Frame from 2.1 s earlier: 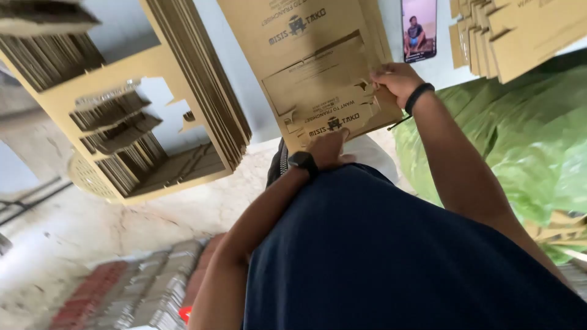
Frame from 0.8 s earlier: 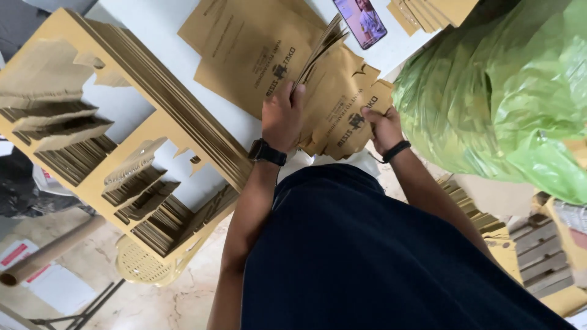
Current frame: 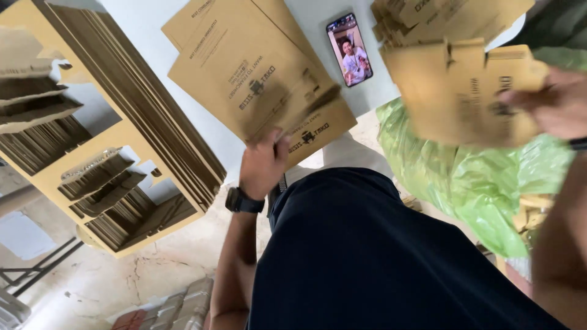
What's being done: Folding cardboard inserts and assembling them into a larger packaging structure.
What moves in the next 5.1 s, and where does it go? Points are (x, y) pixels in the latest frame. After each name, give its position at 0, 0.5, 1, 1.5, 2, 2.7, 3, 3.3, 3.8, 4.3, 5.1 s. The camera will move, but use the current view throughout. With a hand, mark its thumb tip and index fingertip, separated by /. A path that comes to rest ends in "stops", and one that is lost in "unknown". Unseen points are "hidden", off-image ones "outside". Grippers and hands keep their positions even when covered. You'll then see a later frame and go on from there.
bunch of brown printed box blanks: (463, 93) (518, 19) (469, 5) (467, 14) stops
stack of brown die-cut cardboard sheets: (257, 82) (269, 92) (271, 100) (278, 77) (290, 70) (278, 96) (282, 110) (235, 130) (288, 125) (285, 124) (264, 138)
left hand: (286, 139)/(285, 138) (327, 164)/(326, 164) (329, 161)/(327, 160) (285, 127)/(282, 129) (211, 61)/(208, 79) (284, 208)/(181, 62) unknown
right hand: (497, 99)/(497, 78) outside outside (410, 79)/(403, 70) (315, 127)/(306, 71) (308, 134)/(304, 133) (338, 95)/(324, 102) (335, 120)/(334, 118) (345, 155)/(334, 162) (294, 161)/(285, 171) (363, 132)/(368, 113)

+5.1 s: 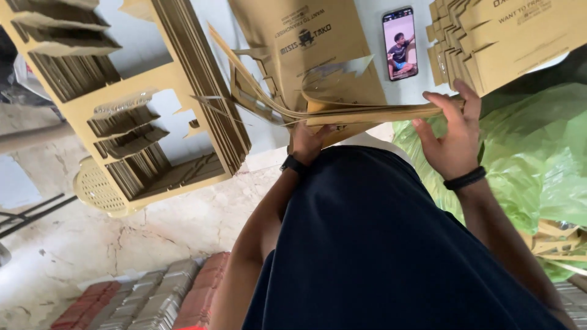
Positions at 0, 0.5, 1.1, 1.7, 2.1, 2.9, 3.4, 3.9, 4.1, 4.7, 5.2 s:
stack of brown die-cut cardboard sheets: (307, 112) (306, 114) (313, 108) (301, 112) (320, 124) (342, 123) (319, 136) (317, 136) (316, 136) (309, 132) (303, 124)
left hand: (334, 125)/(326, 114) (320, 128)/(311, 112) (319, 126)/(316, 116) (306, 143)/(298, 133) (373, 64)/(372, 48) outside/(314, 37) (262, 39)/(238, 46) (270, 53)/(185, 40) (268, 69)/(204, 66) (236, 81)/(223, 69) (267, 73)/(220, 93)
right hand: (417, 118)/(426, 100) (419, 132)/(432, 111) (426, 143)/(433, 137) (411, 137)/(410, 141) (411, 138)/(411, 145) (416, 145)/(411, 148) (413, 147)/(409, 150) (414, 150)/(409, 154) (416, 148)/(410, 155) (414, 146)/(412, 147) (412, 142)/(408, 142)

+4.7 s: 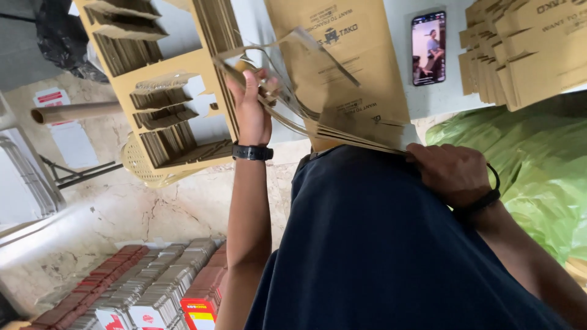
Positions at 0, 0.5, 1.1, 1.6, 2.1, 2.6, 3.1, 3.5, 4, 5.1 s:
stack of brown die-cut cardboard sheets: (310, 126) (305, 118) (316, 112) (307, 114) (304, 124) (305, 124) (315, 73) (308, 47) (335, 56) (334, 65)
left hand: (246, 72)/(238, 61) (268, 66)/(235, 83) (308, 53)/(309, 56) (259, 79)/(264, 71) (259, 94)/(261, 98) (260, 104)/(262, 102) (263, 48)/(267, 31) (266, 5)/outside (391, 22)/(372, 2) (313, 135)/(306, 140)
right hand: (415, 152)/(413, 154) (413, 149)/(409, 148) (424, 149)/(412, 145) (417, 147)/(412, 145) (413, 151)/(412, 146) (416, 160)/(412, 147) (452, 121)/(449, 124) (443, 129)/(441, 126) (392, 108)/(392, 115) (346, 133)/(349, 134)

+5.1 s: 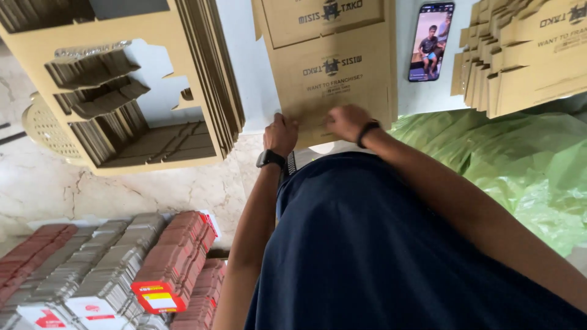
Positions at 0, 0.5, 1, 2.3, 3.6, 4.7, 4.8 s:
stack of brown die-cut cardboard sheets: (326, 41) (321, 45) (324, 44) (325, 64) (317, 41) (323, 49) (320, 48)
left hand: (295, 121)/(285, 124) (293, 126)/(284, 128) (298, 124)/(289, 127) (281, 140)/(296, 138) (348, 124)/(365, 81) (284, 71)/(275, 80) (282, 74)/(273, 83)
right hand: (333, 123)/(334, 123) (306, 123)/(315, 132) (304, 126)/(309, 132) (321, 132)/(335, 134) (367, 130)/(366, 147) (302, 83)/(308, 99) (288, 84)/(298, 98)

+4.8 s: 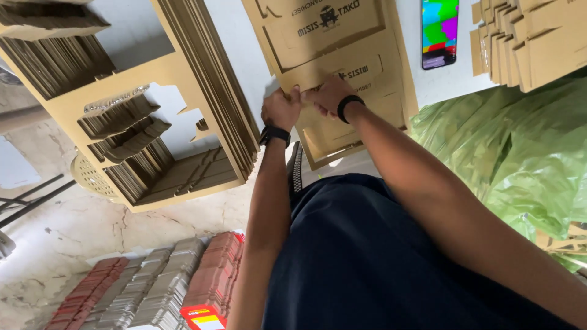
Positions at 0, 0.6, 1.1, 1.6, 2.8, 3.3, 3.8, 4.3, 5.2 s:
stack of brown die-cut cardboard sheets: (332, 55) (336, 51) (331, 53) (331, 52) (329, 56) (326, 54) (330, 60) (336, 66) (344, 67)
left hand: (297, 88)/(290, 98) (308, 91)/(301, 105) (300, 80)/(291, 99) (301, 92)/(286, 102) (304, 118)/(296, 118) (302, 121)/(295, 124) (301, 108)/(281, 110) (309, 110)/(288, 99) (335, 106)/(301, 77)
right hand: (305, 97)/(318, 109) (314, 101)/(323, 113) (311, 97)/(317, 106) (315, 98)/(316, 107) (314, 110)/(319, 118) (324, 130)/(331, 137) (319, 113)/(326, 127) (310, 99)/(317, 118) (321, 95)/(320, 105)

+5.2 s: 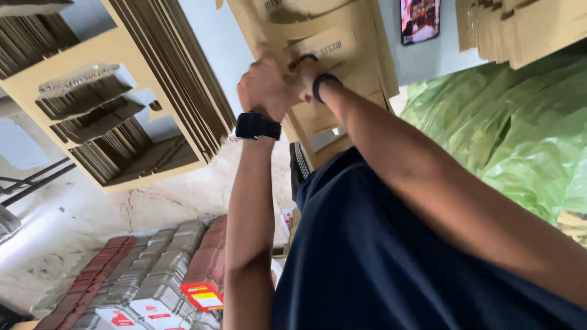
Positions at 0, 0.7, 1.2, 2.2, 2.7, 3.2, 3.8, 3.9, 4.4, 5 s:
stack of brown die-cut cardboard sheets: (314, 39) (300, 19) (300, 17) (302, 18) (300, 15) (302, 8) (303, 19) (303, 19) (303, 23) (305, 23)
left hand: (301, 82)/(262, 51) (271, 87)/(254, 75) (272, 87)/(255, 74) (354, 33)/(290, 10) (355, 25)/(286, 10) (358, 37)/(278, 13) (362, 45)/(291, 26) (364, 48)/(291, 26) (362, 56)/(291, 30) (367, 51)/(294, 29)
right hand: (296, 71)/(296, 82) (362, 41)/(379, 33) (356, 37)/(375, 25) (369, 31)/(370, 30) (345, 22)/(370, 35) (348, 31)/(357, 36) (372, 59)/(373, 53) (375, 58)/(375, 53) (368, 67)/(375, 66) (368, 68)/(380, 66)

